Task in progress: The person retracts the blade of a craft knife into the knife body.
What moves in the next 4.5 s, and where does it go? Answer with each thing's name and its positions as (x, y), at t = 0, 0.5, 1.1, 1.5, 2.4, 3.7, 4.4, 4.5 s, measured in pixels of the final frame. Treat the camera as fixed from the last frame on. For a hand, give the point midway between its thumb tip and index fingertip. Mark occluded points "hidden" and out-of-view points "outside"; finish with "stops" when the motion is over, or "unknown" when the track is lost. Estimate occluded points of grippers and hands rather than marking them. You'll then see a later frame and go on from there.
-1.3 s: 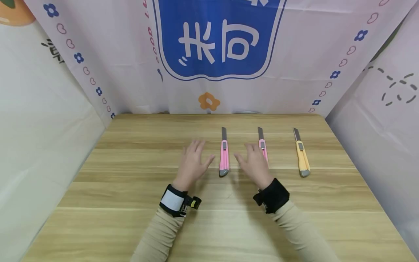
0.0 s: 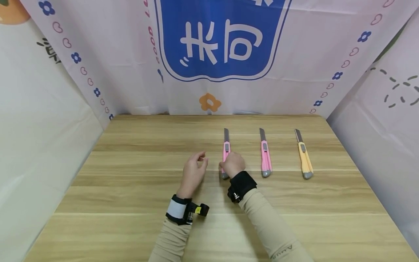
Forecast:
left hand: (201, 155) (207, 156) (218, 163) (223, 166) (225, 174) (225, 178) stops
right hand: (217, 165) (219, 163) (220, 160) (221, 161) (222, 142) stops

